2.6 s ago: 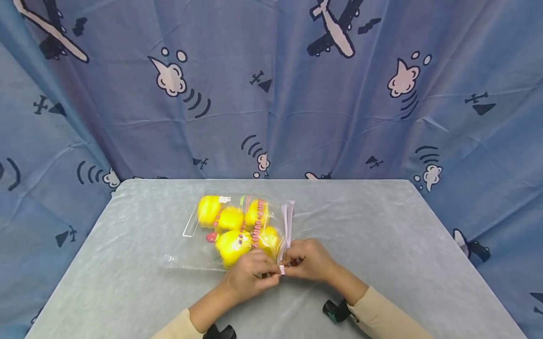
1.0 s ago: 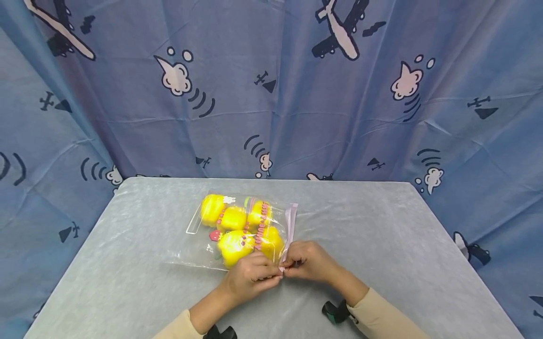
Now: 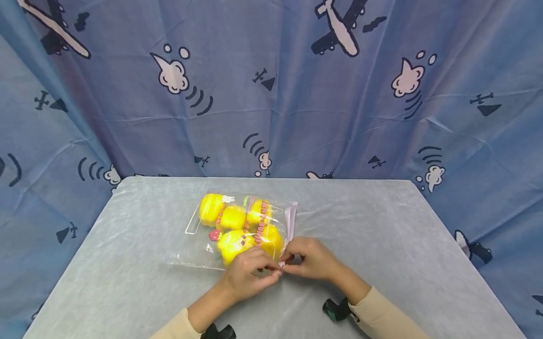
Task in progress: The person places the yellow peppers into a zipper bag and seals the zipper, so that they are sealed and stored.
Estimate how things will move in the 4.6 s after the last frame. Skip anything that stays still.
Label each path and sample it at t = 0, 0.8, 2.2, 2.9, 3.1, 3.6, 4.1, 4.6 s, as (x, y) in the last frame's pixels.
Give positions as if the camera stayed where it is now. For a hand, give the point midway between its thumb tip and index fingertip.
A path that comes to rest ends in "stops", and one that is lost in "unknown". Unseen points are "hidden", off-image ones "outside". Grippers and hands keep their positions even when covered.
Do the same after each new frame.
left hand: (289, 270) (288, 275) (293, 270) (297, 269) (298, 269) (295, 271) (296, 277) (293, 280)
right hand: (292, 265) (293, 266) (298, 260) (303, 261) (301, 261) (300, 264) (300, 263) (302, 249)

